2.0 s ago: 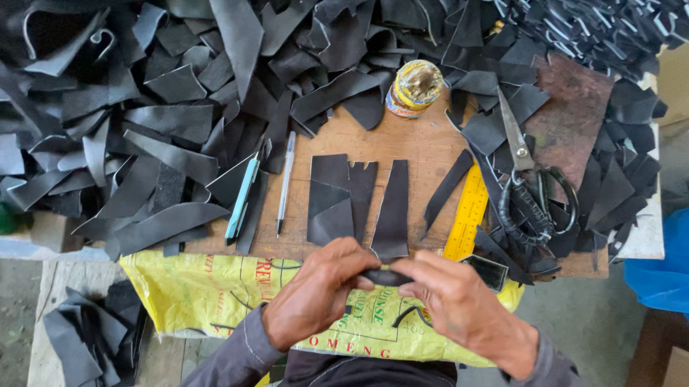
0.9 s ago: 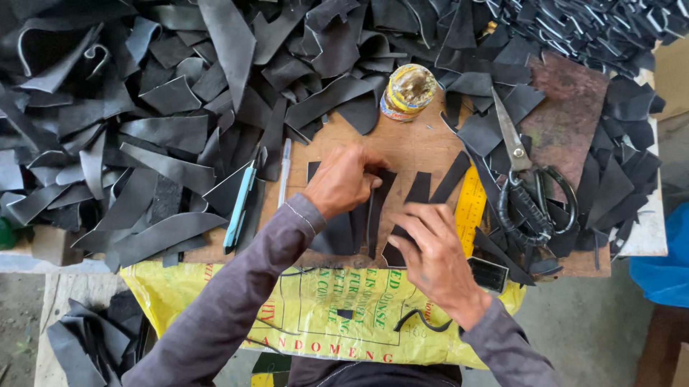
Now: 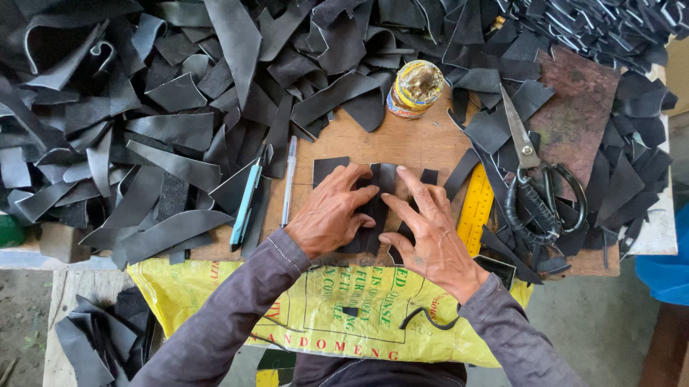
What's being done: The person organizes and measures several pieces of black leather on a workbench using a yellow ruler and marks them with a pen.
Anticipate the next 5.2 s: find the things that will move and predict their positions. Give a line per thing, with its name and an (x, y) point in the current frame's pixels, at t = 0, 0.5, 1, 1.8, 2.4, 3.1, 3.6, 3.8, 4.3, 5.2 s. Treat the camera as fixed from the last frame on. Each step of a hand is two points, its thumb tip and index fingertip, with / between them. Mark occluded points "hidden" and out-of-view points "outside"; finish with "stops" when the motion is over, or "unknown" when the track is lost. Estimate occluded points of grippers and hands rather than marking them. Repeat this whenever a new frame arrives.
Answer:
slim tapered black leather strip: (378, 207) (379, 209) (379, 210) (382, 210) (384, 210) (384, 210) (383, 211) (380, 211) (367, 222) (367, 222)
flared black leather strip: (419, 206) (419, 206) (419, 206) (408, 219) (401, 212) (399, 215) (400, 214) (399, 213) stops
left hand: (368, 225)/(375, 190) (369, 232)/(372, 195) (370, 236)/(381, 199) (371, 239)/(387, 199) (373, 238)/(389, 198) (372, 239)/(388, 198) (371, 236)/(385, 192) (370, 234)/(377, 177) (354, 290)/(368, 262) (316, 255)/(309, 237)
right hand: (384, 240)/(386, 198) (380, 243)/(384, 197) (411, 249)/(427, 218) (401, 271)/(410, 230) (398, 268)/(397, 232) (402, 268)/(396, 256) (394, 239)/(395, 190) (396, 240)/(387, 196) (382, 228)/(387, 197) (377, 226)/(389, 202)

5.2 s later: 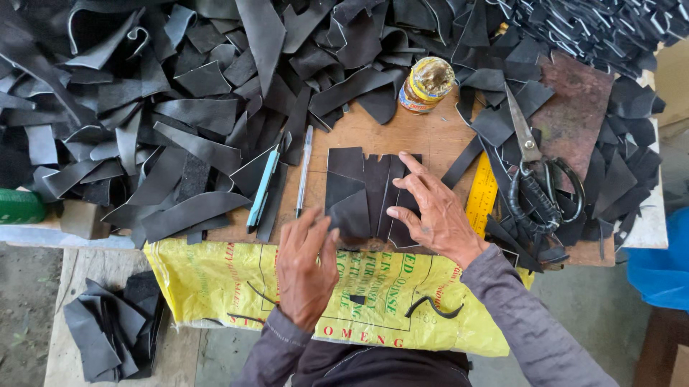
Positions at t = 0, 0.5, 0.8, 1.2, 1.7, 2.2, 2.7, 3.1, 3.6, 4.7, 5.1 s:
light blue utility knife: (264, 188) (264, 188) (264, 188) (264, 188) (264, 188) (264, 188) (256, 190) (250, 164) (225, 163) (218, 133) (215, 160)
clear ballpoint pen: (304, 172) (304, 172) (304, 172) (304, 172) (304, 172) (304, 172) (304, 172) (267, 153) (240, 144) (201, 136) (210, 183)
broad curved black leather scrap: (194, 213) (194, 213) (194, 213) (194, 213) (194, 213) (194, 213) (194, 213) (175, 223) (157, 242) (164, 230) (175, 222)
left hand: (333, 234)/(326, 217) (348, 222)/(335, 188) (351, 221)/(337, 189) (353, 223)/(342, 193) (353, 224)/(344, 192) (314, 236)/(303, 217) (300, 216)/(283, 228) (253, 188)/(244, 206) (255, 194)/(226, 195) (229, 171)/(216, 169) (212, 190)/(195, 175)
right hand: (389, 212)/(401, 189) (384, 218)/(390, 174) (385, 220)/(389, 179) (386, 216)/(388, 180) (391, 215)/(395, 178) (387, 218)/(393, 176) (332, 229)/(324, 206) (299, 155)/(293, 135) (262, 150)/(266, 119) (335, 171)/(330, 157) (388, 238)/(387, 224)

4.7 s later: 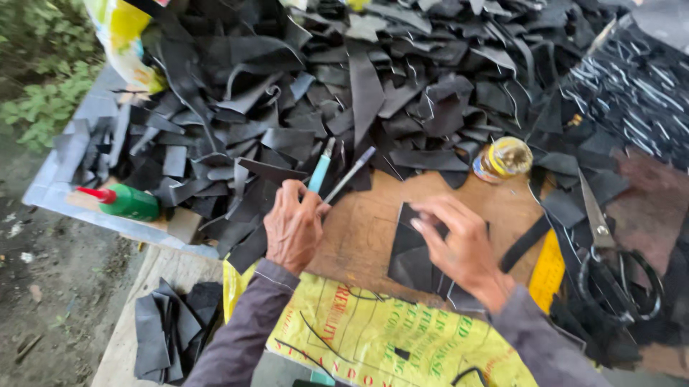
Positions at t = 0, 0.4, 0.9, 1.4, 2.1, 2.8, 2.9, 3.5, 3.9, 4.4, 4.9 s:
light blue utility knife: (319, 175) (315, 196) (358, 232) (363, 238) (327, 229) (340, 226) (326, 234) stops
clear ballpoint pen: (348, 177) (395, 210) (395, 210) (518, 221) (533, 252) (561, 247) (560, 278) stops
large black-handled scissors: (607, 254) (607, 254) (607, 254) (607, 254) (607, 254) (607, 254) (622, 256) (680, 243) (653, 220) (648, 214) (648, 214)
narrow black leather strip: (524, 244) (524, 244) (524, 244) (524, 244) (524, 244) (524, 244) (524, 244) (545, 250) (532, 272) (544, 279) (567, 282)
long pointed black leather strip: hidden hidden hidden hidden hidden hidden hidden (616, 268) (616, 268) (626, 279) outside
broad curved black leather scrap: (248, 247) (257, 242) (268, 237) stops
left hand: (326, 207)/(317, 203) (317, 220)/(307, 205) (361, 237)/(348, 242) (362, 256)/(356, 244) (325, 240)/(316, 230) (371, 243)/(364, 230) (440, 260)/(434, 243) (547, 265)/(540, 251) (528, 286)/(532, 284) (537, 306)/(538, 299) (572, 288)/(574, 273)
right hand: (420, 223)/(419, 210) (458, 293)/(459, 280) (423, 299)/(422, 287) (513, 272)/(511, 253) (517, 270)/(521, 262) (549, 269)/(541, 250) (652, 263)/(654, 257) outside outside (659, 308)/(655, 298) outside

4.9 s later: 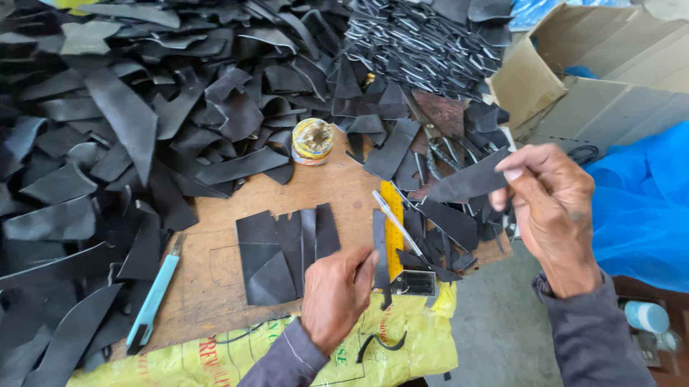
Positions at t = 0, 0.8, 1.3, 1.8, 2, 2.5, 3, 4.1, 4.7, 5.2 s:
long pointed black leather strip: (467, 181) (282, 288) (240, 289) (236, 292) (236, 291) (208, 291) (214, 283) (214, 286) (212, 285) (227, 289)
left hand: (381, 253)/(379, 237) (283, 340)/(285, 320) (236, 356)/(210, 339) (232, 367)/(212, 367) (238, 366)/(232, 340) (208, 342)/(207, 324) (213, 329)/(200, 324) (211, 341)/(202, 331) (206, 339)/(200, 329) (200, 238)/(202, 228)
right hand: (507, 167)/(505, 166) (269, 254)/(266, 230) (225, 236)/(223, 208) (225, 235)/(229, 207) (227, 244)/(223, 222) (224, 267)/(213, 259) (234, 286)/(200, 257) (212, 297)/(201, 252) (221, 303)/(202, 253) (220, 310)/(204, 250)

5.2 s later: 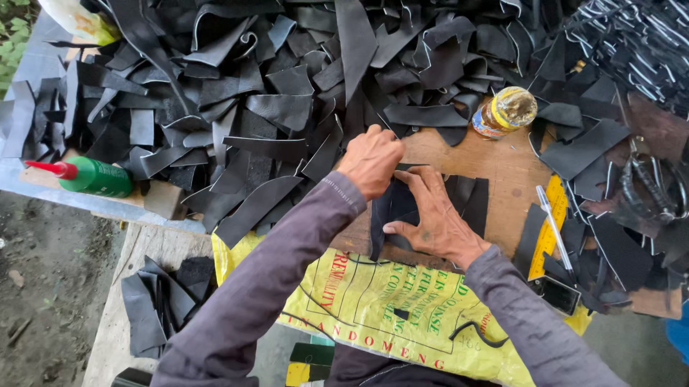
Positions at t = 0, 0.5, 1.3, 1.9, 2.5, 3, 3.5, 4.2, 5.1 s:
long pointed black leather strip: (379, 218) (367, 94) (369, 194) (381, 185) stops
left hand: (384, 165)/(391, 157) (351, 142)/(345, 135) (358, 224)/(352, 222) (425, 228)/(403, 207) (417, 227)/(407, 200) (422, 227)/(414, 208) (456, 310)/(453, 295) (400, 235)/(396, 220) (457, 209)/(468, 181)
right hand: (386, 230)/(397, 174) (389, 227)/(403, 178) (401, 229)/(404, 194) (449, 229)/(450, 199) (446, 233)/(450, 199) (449, 233)/(442, 200) (491, 305)/(493, 279) (485, 262)/(483, 246) (473, 224)/(481, 198)

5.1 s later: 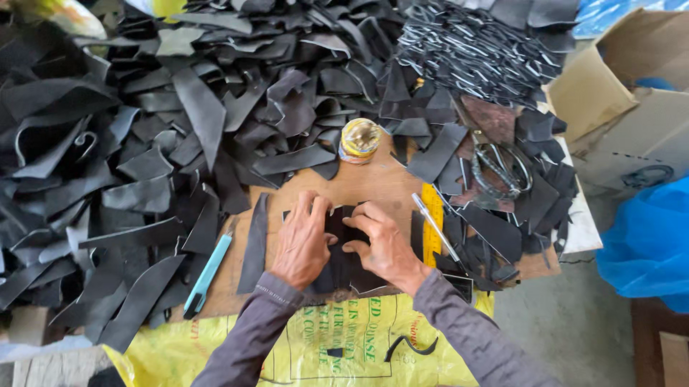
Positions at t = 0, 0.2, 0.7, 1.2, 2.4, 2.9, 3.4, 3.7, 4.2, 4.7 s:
notched black leather piece: (338, 236) (326, 236) (304, 241) (334, 232) (254, 211) (208, 201) (299, 287) (356, 250) (375, 213) (382, 225)
black leather strip with pale edge: hidden hidden hidden hidden outside (163, 211) (250, 316) (309, 296) (278, 253) (310, 246)
left hand: (329, 240)/(327, 213) (328, 226)/(317, 198) (292, 224)/(283, 215) (308, 220)/(309, 213) outside (110, 181)/(145, 199) (204, 304)/(213, 304) (290, 322)/(286, 311) (286, 272)/(283, 237) (311, 267)/(309, 227)
right hand: (348, 249)/(346, 223) (348, 248)/(347, 222) (501, 225)/(507, 206) (340, 245)/(330, 237) (244, 240)/(248, 239) (187, 240)/(191, 235) (276, 322)/(283, 323) (329, 269)/(335, 274) (386, 226)/(389, 216) (335, 257)/(334, 235)

